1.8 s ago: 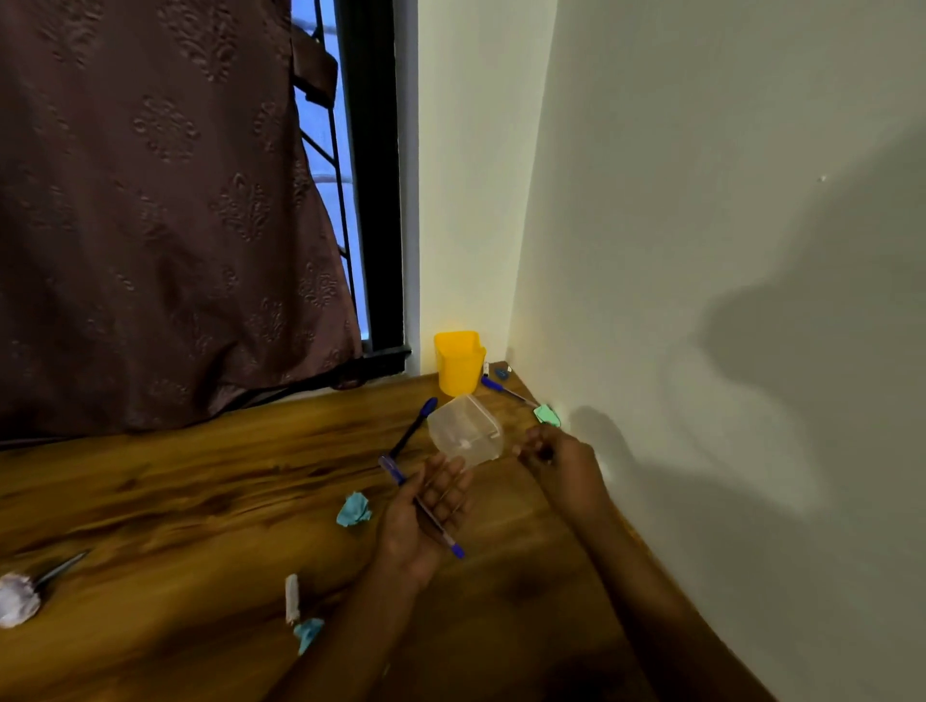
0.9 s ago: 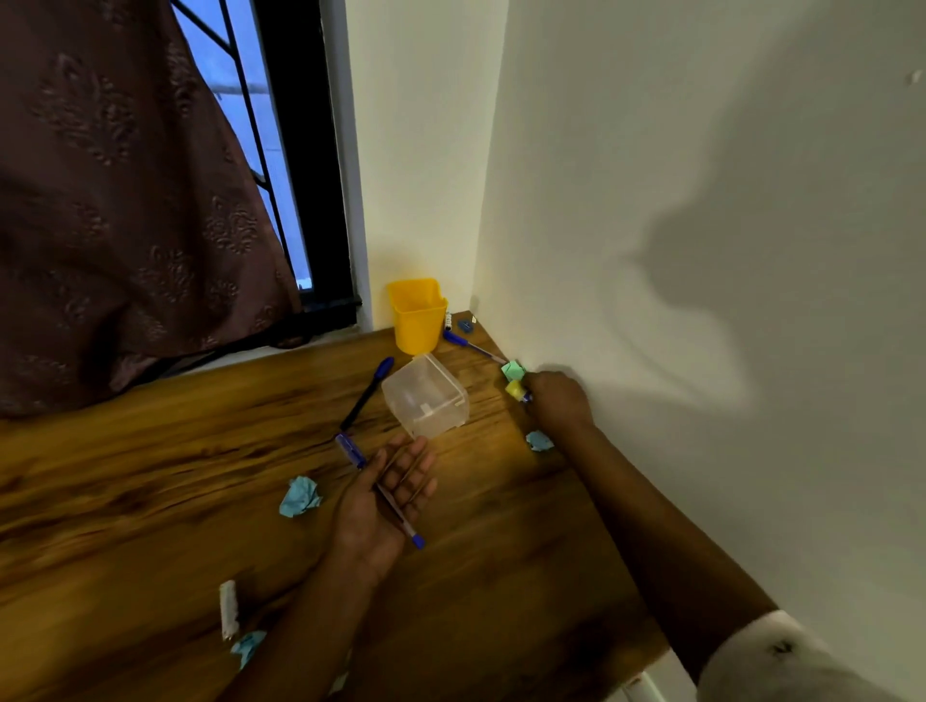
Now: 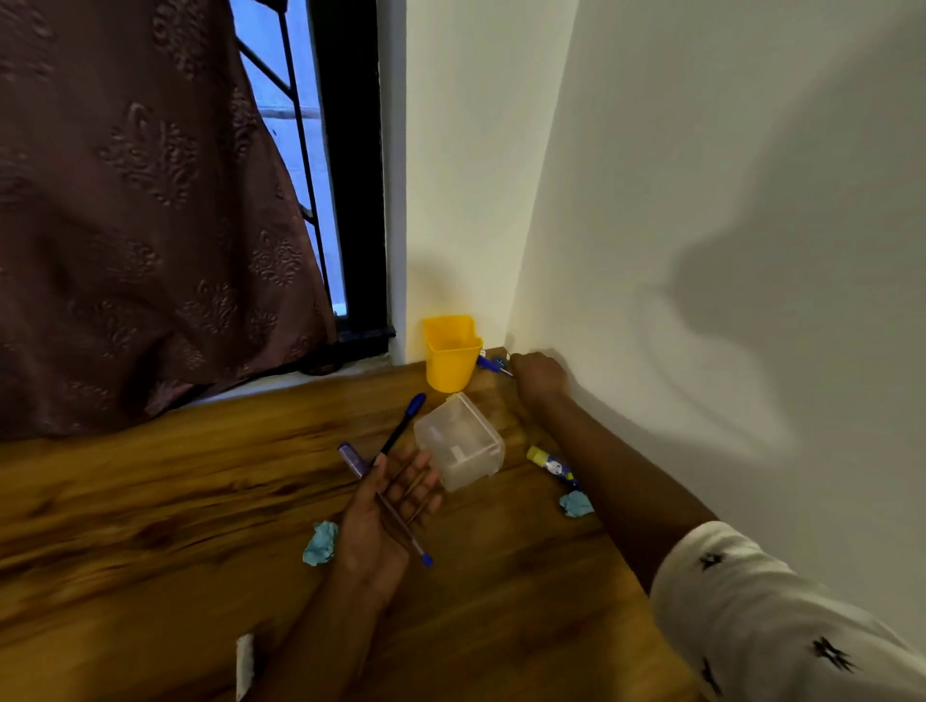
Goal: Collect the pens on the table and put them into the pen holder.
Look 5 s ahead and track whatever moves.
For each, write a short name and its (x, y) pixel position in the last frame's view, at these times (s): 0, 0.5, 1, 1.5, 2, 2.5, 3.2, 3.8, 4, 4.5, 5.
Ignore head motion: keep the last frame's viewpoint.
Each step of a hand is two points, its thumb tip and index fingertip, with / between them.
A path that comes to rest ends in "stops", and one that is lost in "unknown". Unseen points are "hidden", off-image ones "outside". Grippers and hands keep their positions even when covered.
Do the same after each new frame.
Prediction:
bunch of pens: (385, 504) (377, 506) (252, 525) (255, 521) (183, 629) outside outside hidden hidden hidden hidden
clear pen with blue cap: (505, 372) (383, 502) (257, 519) (261, 513) hidden hidden hidden hidden hidden hidden hidden
black pen with blue cap: (399, 428) (399, 428) (407, 414) (264, 472) (198, 628) outside hidden hidden hidden hidden hidden
pink pen: hidden hidden (372, 612) (372, 612) (367, 638) outside outside hidden hidden hidden hidden
left hand: (387, 458)/(419, 448) (369, 460)/(401, 448) (218, 490)/(245, 465) (245, 469)/(277, 453) (167, 593)/(183, 551) outside/(193, 665) outside unknown
right hand: (521, 379)/(518, 369) (402, 506)/(395, 494) (380, 444)/(379, 422) (280, 493)/(274, 471) (357, 599)/(383, 534) (282, 694)/(283, 649) outside outside outside unknown

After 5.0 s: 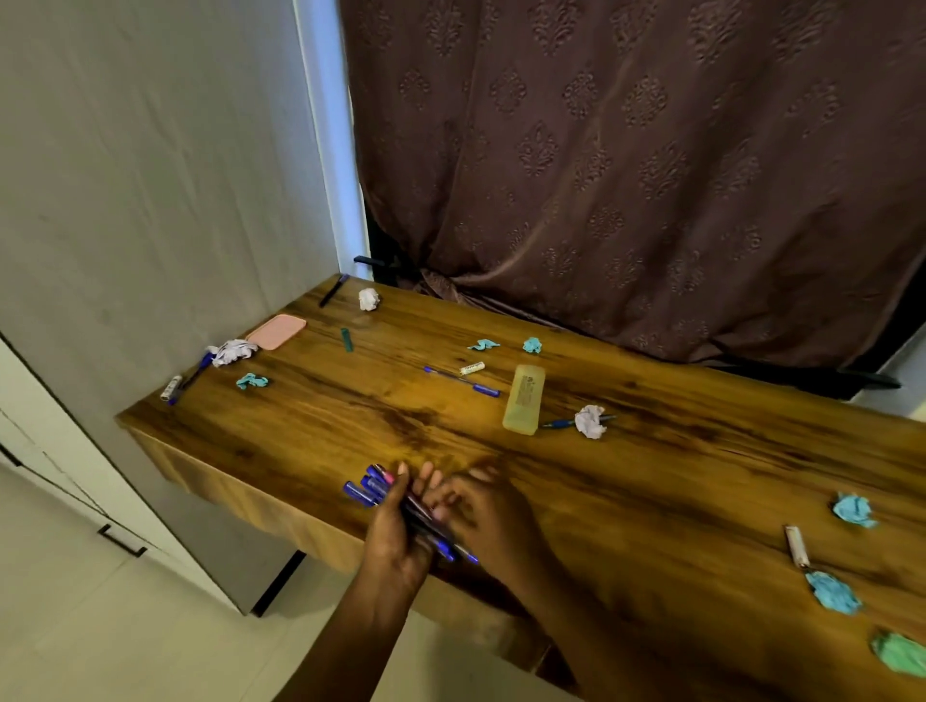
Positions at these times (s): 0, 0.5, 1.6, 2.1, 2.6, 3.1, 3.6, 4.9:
bunch of pens: (409, 514) (440, 464) (488, 441) (433, 451) (393, 452) (315, 439) (196, 406) (92, 427)
teal-blue retractable pen: (573, 423) (559, 424) (495, 427) (434, 448) (397, 450) (326, 436) hidden hidden
clear pen with blue cap: (462, 381) (462, 381) (462, 381) (462, 381) (445, 397) (336, 399) hidden hidden
dark blue pen: (191, 378) (191, 378) (191, 378) (191, 378) (191, 378) (191, 378) (191, 378) (199, 358)
left hand: (411, 466)/(422, 461) (431, 423)/(448, 419) (464, 392)/(498, 390) (415, 410)/(427, 415) (384, 409)/(387, 420) (286, 401)/(316, 387) (208, 375)/(202, 361) (91, 409)/(90, 390)
right hand: (435, 501)/(433, 490) (559, 420)/(550, 405) (476, 394)/(476, 395) (454, 357)/(451, 355) (423, 372)/(428, 368) (358, 398)/(368, 396) (277, 407)/(249, 409) (185, 362)/(195, 364)

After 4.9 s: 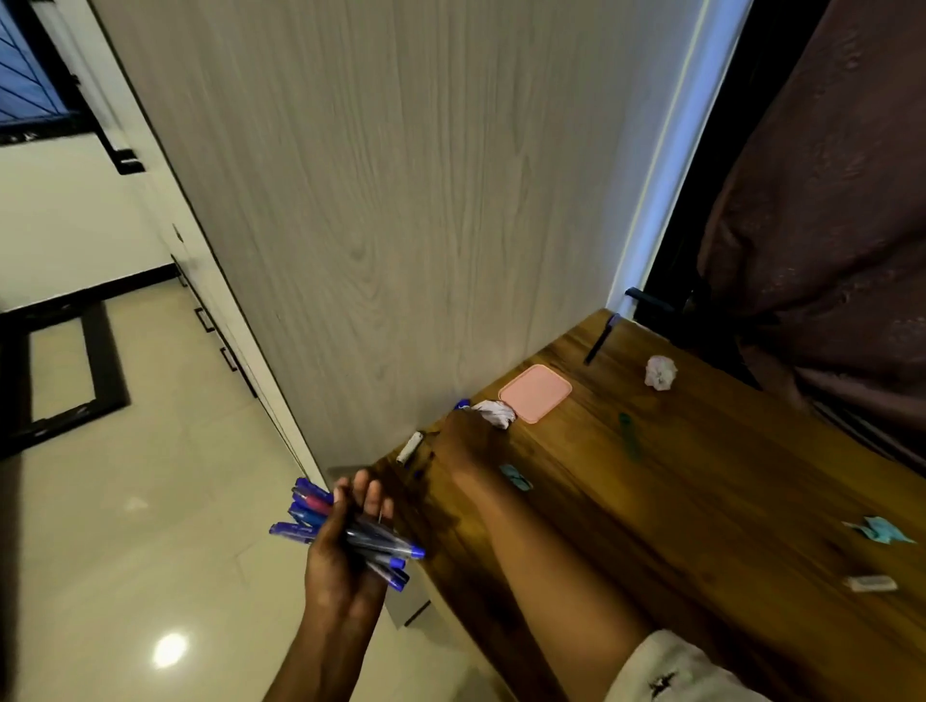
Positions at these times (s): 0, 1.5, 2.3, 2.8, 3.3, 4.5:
bunch of pens: (347, 531) hidden (536, 435) outside hidden hidden
black pen with translucent blue cap: (602, 339) hidden (552, 433) (775, 671) outside hidden

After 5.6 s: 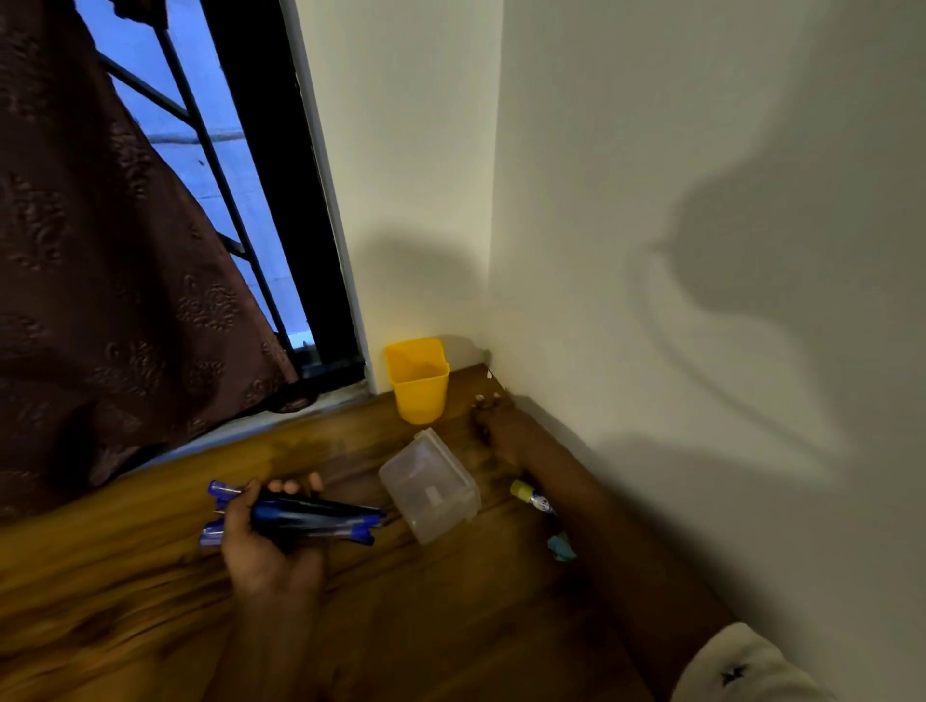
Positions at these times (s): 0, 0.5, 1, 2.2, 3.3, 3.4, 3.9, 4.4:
bunch of pens: (294, 517) (256, 478) (291, 367) (407, 324) (453, 335) (452, 335) (464, 328) (464, 328)
yellow pen holder: (418, 379) (418, 380) (411, 367) (433, 368) (467, 357) (468, 355) (479, 359) (479, 359)
left hand: (257, 478)/(261, 487) (225, 452)/(230, 453) (275, 320)/(277, 333) (350, 413)/(352, 400) (361, 448)/(346, 422) stops
right hand: (485, 434)/(474, 400) (416, 409)/(441, 337) (411, 402)/(424, 325) (424, 381)/(442, 313) (488, 406)/(465, 397) (488, 398)/(468, 389) (458, 385)/(431, 381) (472, 381)/(487, 389)

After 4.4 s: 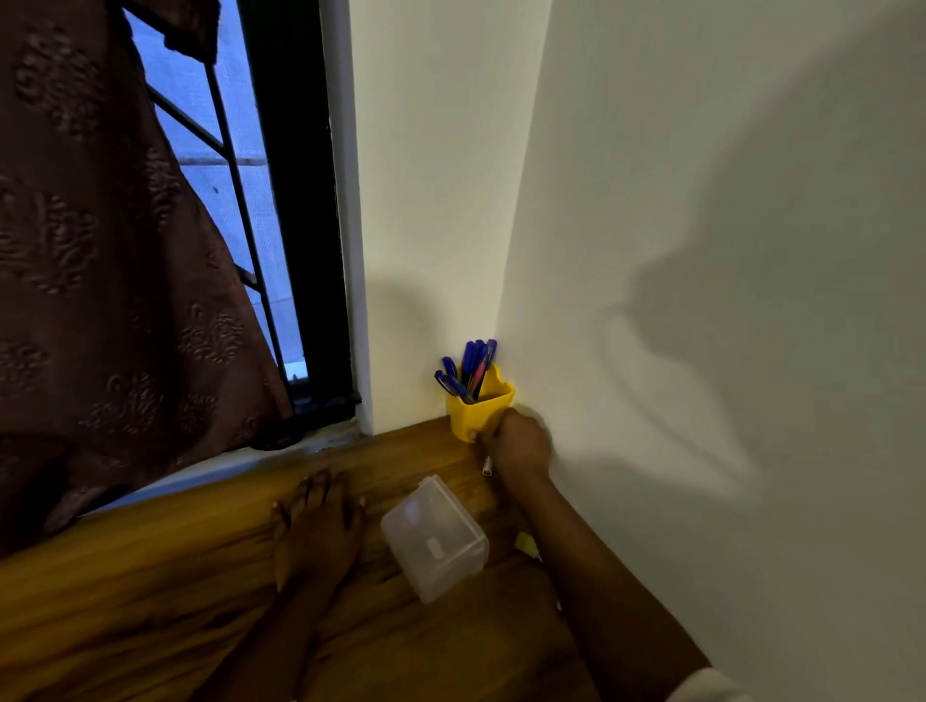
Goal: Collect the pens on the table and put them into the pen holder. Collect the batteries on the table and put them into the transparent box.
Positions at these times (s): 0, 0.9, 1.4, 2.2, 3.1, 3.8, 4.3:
white battery: (488, 465) (492, 452) outside outside hidden hidden hidden
left hand: (358, 494)/(339, 467) (340, 482)/(339, 467) (329, 604)/(385, 601) outside unknown
right hand: (477, 426)/(491, 434) (483, 461)/(481, 433) outside/(299, 628) outside unknown

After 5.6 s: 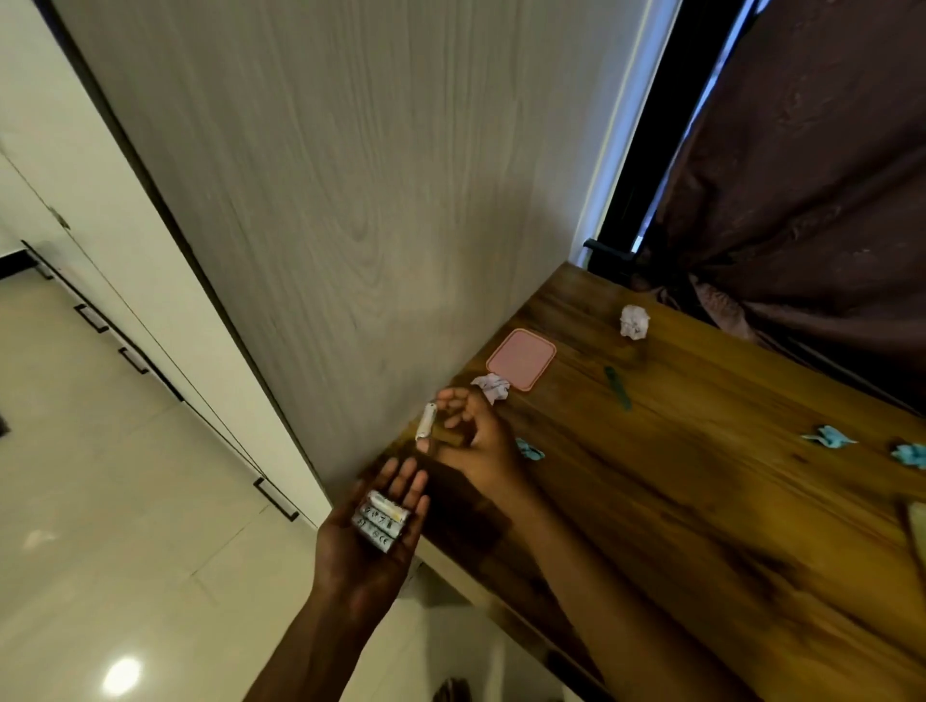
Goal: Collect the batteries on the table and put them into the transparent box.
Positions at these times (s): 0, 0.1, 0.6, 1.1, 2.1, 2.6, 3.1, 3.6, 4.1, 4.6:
white battery: (373, 533) (391, 530) outside outside outside outside hidden hidden outside hidden
white battery: (380, 520) (401, 519) outside outside outside outside hidden hidden outside hidden
white battery: (388, 507) (410, 507) (680, 690) outside outside outside hidden hidden outside outside
white battery: (425, 421) (442, 454) (720, 698) outside hidden hidden hidden hidden hidden hidden
left hand: (381, 477)/(413, 452) (401, 467)/(440, 458) outside/(730, 640) outside unknown
right hand: (418, 448)/(434, 399) (440, 482)/(441, 415) (733, 676)/(730, 604) outside outside outside unknown

